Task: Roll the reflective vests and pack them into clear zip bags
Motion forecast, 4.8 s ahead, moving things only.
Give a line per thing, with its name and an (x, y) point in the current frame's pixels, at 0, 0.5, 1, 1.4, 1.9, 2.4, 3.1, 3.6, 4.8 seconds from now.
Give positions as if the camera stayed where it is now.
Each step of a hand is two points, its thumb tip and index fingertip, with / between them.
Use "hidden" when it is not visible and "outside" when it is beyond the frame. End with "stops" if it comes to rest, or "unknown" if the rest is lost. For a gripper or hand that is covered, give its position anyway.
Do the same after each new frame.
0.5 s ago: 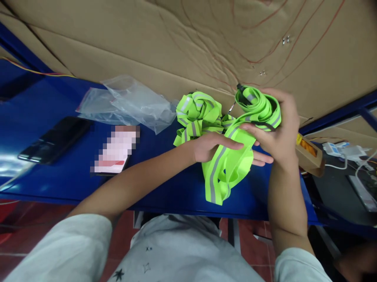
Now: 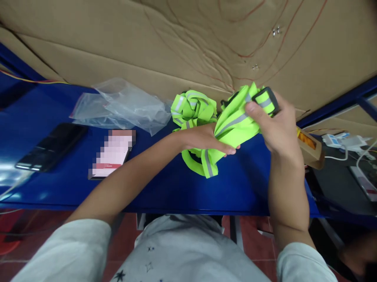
neon green reflective strap vest: (239, 121) (228, 135) (224, 134) (241, 125) (242, 126) (243, 112) (238, 129) (237, 132) (230, 127)
left hand: (238, 157)/(240, 149) (234, 161)/(245, 153) (238, 145)/(243, 144) (230, 157)/(237, 147) (233, 153)/(237, 146) (244, 142)/(245, 125) (241, 165)/(239, 156) (237, 171)/(237, 159) (238, 153)/(236, 96)
right hand: (245, 103)/(246, 100) (233, 106)/(237, 100) (216, 129)/(215, 108) (237, 111)/(243, 96) (247, 99)/(240, 105) (232, 117)/(240, 91) (225, 124)/(232, 108) (236, 112)/(235, 113) (226, 103)/(214, 113)

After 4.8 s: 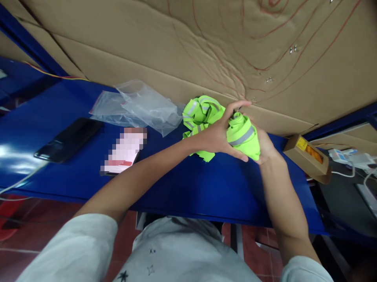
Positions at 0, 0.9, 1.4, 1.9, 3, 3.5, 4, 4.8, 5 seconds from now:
neon green reflective strap vest: (243, 136) (239, 129) (222, 130) (227, 130) (256, 148) (250, 153) (234, 162) (238, 159) (239, 158)
clear zip bag: hidden hidden hidden hidden (139, 104) (190, 157) (200, 166) (211, 159) (214, 158)
left hand: (251, 161)/(252, 106) (239, 98)/(239, 96) (217, 103)/(226, 117) (220, 91)/(221, 113) (144, 93)/(122, 95) (207, 176)/(214, 167) (215, 184)/(216, 150) (230, 177)/(232, 142) (232, 175)/(231, 141)
right hand: (241, 112)/(227, 120) (253, 114)/(241, 101) (240, 118)/(230, 115) (209, 138)/(218, 113) (260, 141)/(263, 136) (254, 145)/(254, 139) (234, 156)/(232, 148) (243, 150)/(239, 144) (241, 153)/(242, 145)

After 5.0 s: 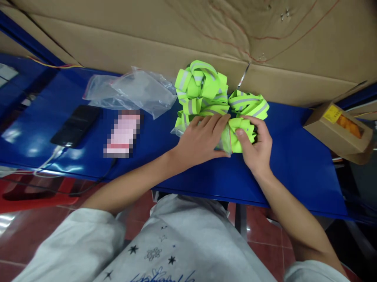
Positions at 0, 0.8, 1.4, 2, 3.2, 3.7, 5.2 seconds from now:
neon green reflective strap vest: (237, 135) (218, 140) (213, 143) (173, 149) (193, 146) (190, 145) (198, 156)
clear zip bag: (209, 137) (199, 138) (197, 140) (165, 148) (185, 141) (184, 139) (191, 150)
left hand: (230, 155)/(228, 115) (219, 152)/(223, 126) (222, 152)/(226, 127) (223, 157)/(240, 120) (202, 120)/(209, 125) (199, 116)/(202, 122) (208, 130)/(212, 134)
right hand: (238, 129)/(241, 119) (225, 140)/(227, 128) (224, 141)/(225, 131) (217, 158)/(213, 156) (231, 140)/(235, 131) (232, 137)/(235, 138) (227, 143)/(229, 145)

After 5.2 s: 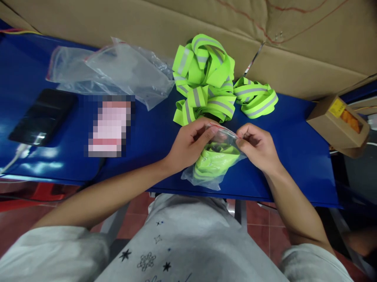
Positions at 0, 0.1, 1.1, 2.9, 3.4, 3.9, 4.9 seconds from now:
neon green reflective strap vest: (215, 161) (215, 163) (215, 171) (260, 157) (260, 157) (260, 157) (248, 140)
clear zip bag: (213, 158) (213, 160) (211, 169) (256, 163) (256, 163) (256, 163) (247, 143)
neon green reflective strap vest: (256, 98) (256, 98) (256, 98) (245, 98) (244, 111) (236, 106) (239, 100)
left hand: (220, 127)/(222, 131) (223, 130)/(224, 133) (225, 135)/(225, 144) (217, 142)/(223, 143) (221, 154)/(225, 156) (220, 159)/(221, 158) (222, 156)/(231, 135)
right hand: (236, 140)/(239, 143) (233, 142)/(236, 143) (225, 143)/(231, 147) (246, 113)/(243, 83) (243, 74)/(241, 97) (217, 73)/(229, 91) (252, 113)/(246, 110)

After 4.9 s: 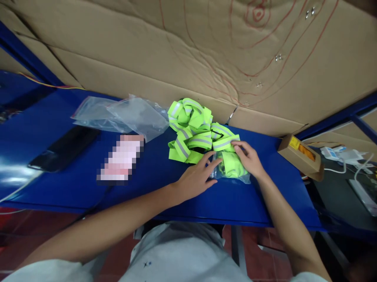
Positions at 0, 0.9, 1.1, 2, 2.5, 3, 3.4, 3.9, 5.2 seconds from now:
neon green reflective strap vest: (233, 164) (259, 151) (262, 149) (265, 148) stops
clear zip bag: (232, 166) (257, 150) (260, 148) stops
neon green reflective strap vest: (224, 138) (224, 138) (224, 138) (238, 156) (219, 161) (217, 164) (213, 158) (216, 167) (215, 166)
left hand: (216, 180)/(222, 162) (215, 173)/(219, 171) (216, 175)/(219, 175) (218, 176)/(217, 151) (215, 172)/(219, 169) (218, 188)/(220, 187) (211, 176)/(215, 163) (222, 217)/(233, 193) (205, 179)/(219, 173)

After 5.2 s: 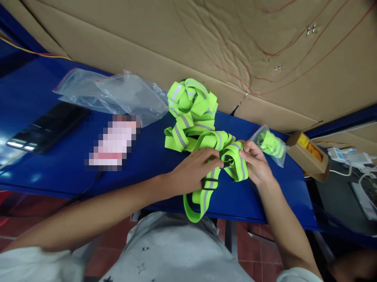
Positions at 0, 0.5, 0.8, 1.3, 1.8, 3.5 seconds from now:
neon green reflective strap vest: (217, 161) (217, 162) (211, 162) (212, 155) (206, 162) (200, 155)
left hand: (205, 172)/(220, 168) (215, 157)/(210, 149) (180, 156)/(203, 154) (208, 187)/(221, 188) (215, 170)/(217, 158) unknown
right hand: (240, 151)/(247, 152) (260, 149)/(260, 148) (232, 166)/(225, 154) (219, 167)/(210, 151) (219, 172)/(217, 156) outside

